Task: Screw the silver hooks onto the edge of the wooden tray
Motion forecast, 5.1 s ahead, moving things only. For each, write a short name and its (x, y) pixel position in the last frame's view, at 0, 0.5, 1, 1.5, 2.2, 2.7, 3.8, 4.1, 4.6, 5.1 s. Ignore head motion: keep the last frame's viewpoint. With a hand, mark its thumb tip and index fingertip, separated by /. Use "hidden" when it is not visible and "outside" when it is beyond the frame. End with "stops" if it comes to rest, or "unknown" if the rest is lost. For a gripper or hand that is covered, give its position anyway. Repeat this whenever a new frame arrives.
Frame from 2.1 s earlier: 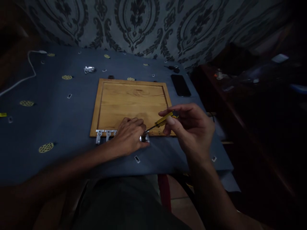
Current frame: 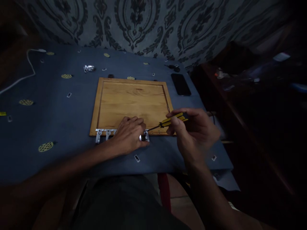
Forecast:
yellow and black screwdriver: (167, 122) (165, 121) (163, 121) (162, 124) (167, 123) (164, 123) (169, 122) (165, 123) (163, 122) (161, 124)
right hand: (169, 116)/(172, 113) (165, 115)/(167, 111) (165, 117)/(162, 106) (156, 123)/(164, 123) (168, 117)/(172, 118) (163, 119)/(165, 115) (174, 118)/(173, 109) (170, 119)/(167, 110) (166, 119)/(163, 113) (159, 122)/(164, 119)

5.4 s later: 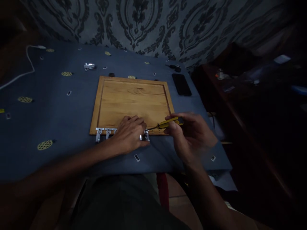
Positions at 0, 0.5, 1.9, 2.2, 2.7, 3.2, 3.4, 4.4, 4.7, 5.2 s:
yellow and black screwdriver: (165, 124) (169, 122) (163, 122) (163, 122) (176, 123) (167, 124) (165, 124) (162, 122) (171, 121) (165, 122)
right hand: (166, 122)/(169, 116) (176, 117)/(178, 111) (164, 117)/(171, 116) (165, 119)/(165, 111) (183, 116)/(189, 116) (171, 117)/(176, 118) (167, 118)/(173, 118) (163, 118)/(166, 112) (178, 116)/(179, 109) (170, 116)/(169, 110)

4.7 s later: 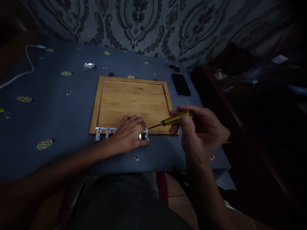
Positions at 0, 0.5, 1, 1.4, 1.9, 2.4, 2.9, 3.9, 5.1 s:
yellow and black screwdriver: (171, 120) (165, 121) (162, 123) (162, 121) (161, 122) (161, 123) (167, 122) (163, 122) (168, 122)
right hand: (178, 115)/(178, 108) (170, 116)/(169, 109) (162, 119)/(167, 116) (165, 120)/(164, 111) (163, 121)/(162, 110) (159, 120)/(162, 116) (173, 118)/(177, 113) (166, 120)/(165, 111) (173, 118)/(171, 112)

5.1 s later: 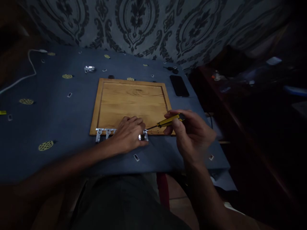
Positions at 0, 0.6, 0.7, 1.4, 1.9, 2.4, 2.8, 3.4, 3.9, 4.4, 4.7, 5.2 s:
right hand: (170, 118)/(168, 113) (162, 119)/(164, 116) (162, 120)/(163, 116) (160, 121)/(158, 115) (167, 118)/(170, 118) (165, 118)/(168, 119) (160, 119)/(164, 119) (155, 121)/(161, 121) (158, 120)/(158, 114) (165, 119)/(166, 118) (163, 119)/(163, 118) (159, 123)/(157, 118)

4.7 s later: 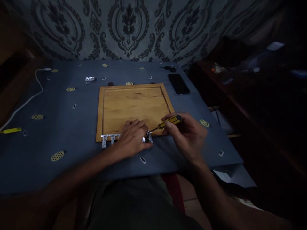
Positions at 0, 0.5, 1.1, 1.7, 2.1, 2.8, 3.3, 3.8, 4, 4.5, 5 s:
right hand: (163, 121)/(164, 120) (160, 126)/(157, 120) (159, 123)/(164, 125) (167, 122)/(170, 124) (163, 122)/(166, 124) (157, 123)/(157, 123) (155, 122)/(160, 125) (162, 121)/(162, 122) (166, 119)/(166, 118) (164, 121)/(164, 121) (159, 122)/(159, 119)

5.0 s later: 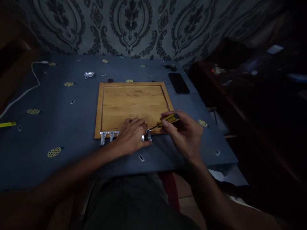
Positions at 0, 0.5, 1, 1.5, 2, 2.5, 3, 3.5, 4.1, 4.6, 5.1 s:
yellow and black screwdriver: (164, 123) (163, 122) (162, 122) (174, 115) (165, 121) (163, 122) (162, 123) (164, 123) (171, 124) (167, 122) (163, 121)
right hand: (160, 120)/(159, 117) (159, 121)/(160, 122) (155, 120)/(163, 126) (172, 109)/(170, 113) (162, 117)/(164, 123) (158, 119)/(160, 119) (156, 121)/(157, 122) (160, 120)/(160, 121) (169, 119)/(169, 118) (163, 119)/(164, 118) (159, 121)/(158, 119)

